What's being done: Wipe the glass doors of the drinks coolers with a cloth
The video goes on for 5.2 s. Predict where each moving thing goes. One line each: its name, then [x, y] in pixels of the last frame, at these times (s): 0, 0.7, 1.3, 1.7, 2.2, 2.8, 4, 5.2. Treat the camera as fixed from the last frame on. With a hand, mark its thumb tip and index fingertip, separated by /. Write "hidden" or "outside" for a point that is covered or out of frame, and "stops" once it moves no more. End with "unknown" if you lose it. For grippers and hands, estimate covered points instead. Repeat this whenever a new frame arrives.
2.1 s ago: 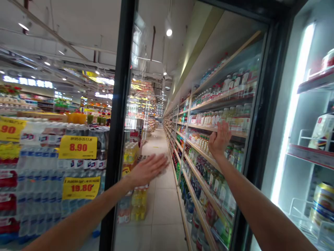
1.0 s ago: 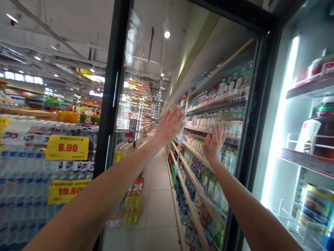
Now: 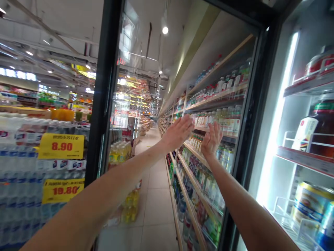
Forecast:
small white cloth: [186, 130] [176, 128] [181, 131] [205, 134] [218, 114] [208, 121] [156, 102] [144, 121]
left hand: [188, 134]/[194, 126] [164, 130]/[168, 114] [167, 132]/[168, 116] [170, 141]/[170, 124] [169, 140]/[169, 124] [169, 140]/[169, 125] [152, 122]/[144, 105] [130, 114]/[122, 93]
right hand: [207, 134]/[208, 124] [173, 133]/[174, 123] [180, 138]/[182, 127] [202, 141]/[207, 131] [215, 118]/[218, 108] [202, 125]/[208, 114] [162, 112]/[155, 101] [152, 127]/[144, 114]

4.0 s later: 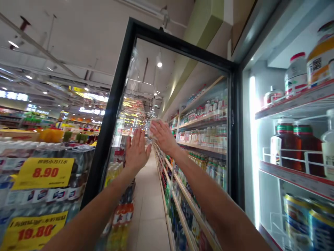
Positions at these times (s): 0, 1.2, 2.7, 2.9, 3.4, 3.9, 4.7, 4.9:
small white cloth: [155, 128] [144, 144] [170, 165] [193, 170] [188, 182] [184, 195] [203, 198] [169, 209]
left hand: [152, 145]/[146, 131] [133, 139]/[128, 123] [159, 167]/[158, 152] [159, 168]/[158, 153] [160, 187]/[160, 171] [160, 192]/[160, 177] [159, 190]/[160, 175] [155, 192]/[157, 177]
right hand: [160, 136]/[154, 126] [152, 149]/[145, 138] [173, 176]/[171, 164] [192, 180]/[194, 168] [188, 191]/[189, 179] [186, 204]/[184, 191] [199, 206]/[202, 194] [176, 212]/[170, 200]

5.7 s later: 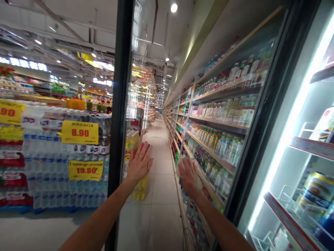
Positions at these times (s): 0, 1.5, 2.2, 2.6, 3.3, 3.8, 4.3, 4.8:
small white cloth: [183, 167] [171, 146] [230, 130] [245, 130] [248, 115] [248, 111] [238, 106] [241, 137]
left hand: [151, 158]/[152, 147] [152, 158]/[152, 147] [158, 153]/[159, 141] [180, 135]/[182, 121] [179, 135]/[181, 121] stops
right hand: [186, 172]/[180, 164] [179, 148]/[173, 140] [220, 136]/[226, 125] [235, 136]/[240, 126] [239, 119]/[244, 109] [238, 113]/[243, 101] [227, 114]/[230, 102] [232, 143]/[238, 132]

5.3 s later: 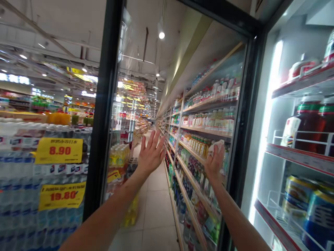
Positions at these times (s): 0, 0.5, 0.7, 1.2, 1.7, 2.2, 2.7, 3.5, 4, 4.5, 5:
small white cloth: [216, 148] [216, 147] [180, 155] [151, 170] [154, 159] [152, 157] [154, 141] [165, 181] [156, 186] [162, 161] [175, 148]
left hand: [165, 149]/[166, 136] [164, 149]/[166, 136] [162, 150]/[164, 139] [138, 152]/[139, 138] [137, 152]/[138, 139] [137, 151]/[138, 139] [148, 145]/[149, 133] [158, 181]/[166, 172] [155, 192]/[161, 184] [159, 166]/[166, 158] [173, 152]/[179, 142]
right hand: [208, 155]/[212, 145] [208, 153]/[213, 143] [185, 161]/[184, 150] [160, 171]/[150, 163] [161, 163]/[151, 156] [158, 161]/[149, 155] [160, 149]/[156, 132] [173, 149]/[172, 138] [172, 149]/[172, 140] [174, 150]/[172, 140] [195, 146]/[200, 135]

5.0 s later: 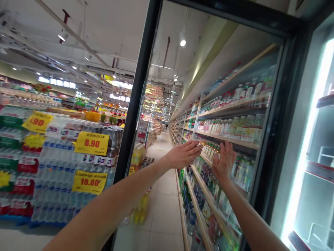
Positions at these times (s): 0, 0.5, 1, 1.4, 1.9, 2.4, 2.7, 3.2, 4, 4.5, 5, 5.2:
small white cloth: [194, 153] [201, 142] [208, 141] [212, 129] [191, 124] [186, 141] [173, 136] [178, 159] [160, 154] [187, 154] [201, 160] [198, 137]
left hand: [192, 157]/[199, 148] [201, 145]/[204, 134] [209, 145]/[214, 136] [212, 129]/[216, 120] [192, 124]/[193, 113] [183, 139]/[188, 129] [174, 141]/[177, 129] [175, 163]/[182, 155] [163, 166]/[169, 156] [187, 161]/[194, 152] [200, 161]/[207, 155] [198, 145]/[204, 138]

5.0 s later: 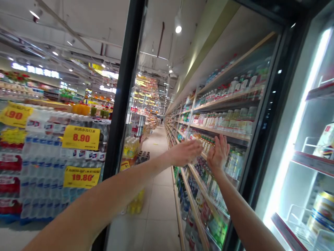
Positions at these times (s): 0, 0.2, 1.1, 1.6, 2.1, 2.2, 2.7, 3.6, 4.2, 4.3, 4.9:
small white cloth: [195, 152] [192, 129] [181, 120] [167, 110] [158, 105] [157, 104] [159, 102] [161, 111] [230, 112] [200, 109] [203, 129]
left hand: [194, 154]/[200, 148] [192, 138]/[198, 130] [180, 124]/[185, 114] [171, 117]/[173, 105] [162, 110]/[163, 97] [163, 107]/[162, 94] [164, 105]/[164, 93] [163, 123]/[159, 100] [158, 121]/[155, 104] [162, 124]/[161, 107] [173, 143]/[176, 128]
right hand: [212, 148]/[216, 137] [212, 148]/[216, 137] [212, 148]/[216, 137] [211, 148]/[215, 137] [211, 148]/[215, 137] [211, 148]/[215, 137] [212, 148]/[215, 137] [163, 122]/[160, 107] [223, 109]/[230, 101] [198, 112]/[202, 101] [204, 136]/[208, 124]

